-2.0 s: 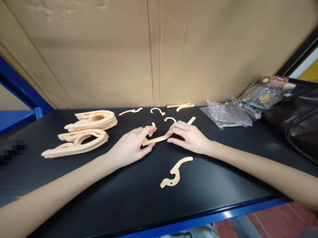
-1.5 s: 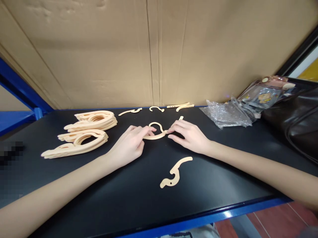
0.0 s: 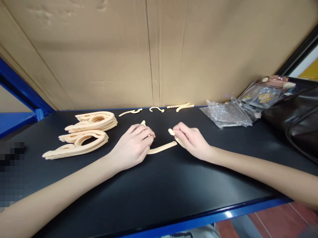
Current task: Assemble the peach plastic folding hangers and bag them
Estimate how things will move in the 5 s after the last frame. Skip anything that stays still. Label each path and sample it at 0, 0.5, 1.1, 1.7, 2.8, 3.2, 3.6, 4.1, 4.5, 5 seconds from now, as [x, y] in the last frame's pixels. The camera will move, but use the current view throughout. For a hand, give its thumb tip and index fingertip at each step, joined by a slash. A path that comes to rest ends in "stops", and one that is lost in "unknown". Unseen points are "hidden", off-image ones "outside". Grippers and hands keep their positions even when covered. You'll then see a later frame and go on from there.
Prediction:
peach folding hanger: [147, 147] [142, 142] [138, 140] [132, 140] [131, 142] [130, 142] [131, 143] [130, 143] [130, 143] [128, 143]
peach notched hanger end piece: [177, 135] [178, 134] [172, 139] [173, 141] [174, 142] [171, 142] [173, 143] [173, 145] [175, 140] [173, 138]
left hand: [149, 142]/[151, 148] [156, 150]/[164, 148] [161, 149]/[162, 148] [162, 146]/[153, 147] [158, 146]/[162, 142] [158, 145]/[164, 137] [157, 145]/[163, 140] [158, 147]/[163, 144] [160, 147]/[162, 147] [161, 146]/[161, 147]
right hand: [176, 132]/[174, 137] [172, 127]/[172, 132] [170, 141]/[169, 144] [170, 143]/[167, 143] [170, 143]/[171, 143] [168, 149]/[167, 145] [169, 151]/[166, 146] [169, 149]/[166, 148] [166, 146]/[167, 140] [165, 147]/[174, 139]

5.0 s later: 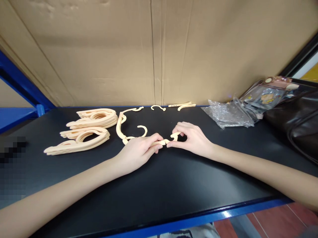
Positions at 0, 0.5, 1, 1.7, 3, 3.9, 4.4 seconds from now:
peach folding hanger: [129, 140] [130, 140] [132, 138] [143, 139] [164, 144] [168, 142] [164, 145]
peach notched hanger end piece: [174, 137] [174, 136] [173, 132] [165, 136] [170, 134] [170, 132] hidden
left hand: [162, 144]/[162, 146] [162, 145]/[162, 145] [159, 146]/[166, 142] [163, 147]/[155, 130] [164, 160]/[164, 127] [159, 148]/[166, 140] [165, 157]/[164, 131]
right hand: [167, 146]/[175, 138] [167, 143]/[172, 138] [170, 138]/[168, 135] [166, 152]/[170, 143] [174, 133]/[171, 135] [172, 133]/[171, 134] [168, 158]/[164, 143]

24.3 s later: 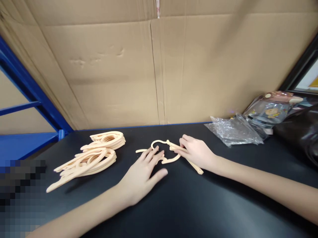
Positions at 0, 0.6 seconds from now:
peach notched hanger end piece: [148, 151] [144, 159]
peach hanger hook: [160, 141] [161, 148]
peach hanger arm pieces: [186, 157] [188, 166]
peach notched hanger end piece: [167, 161] [167, 169]
right hand: [175, 150]/[183, 150] [182, 161]/[182, 165]

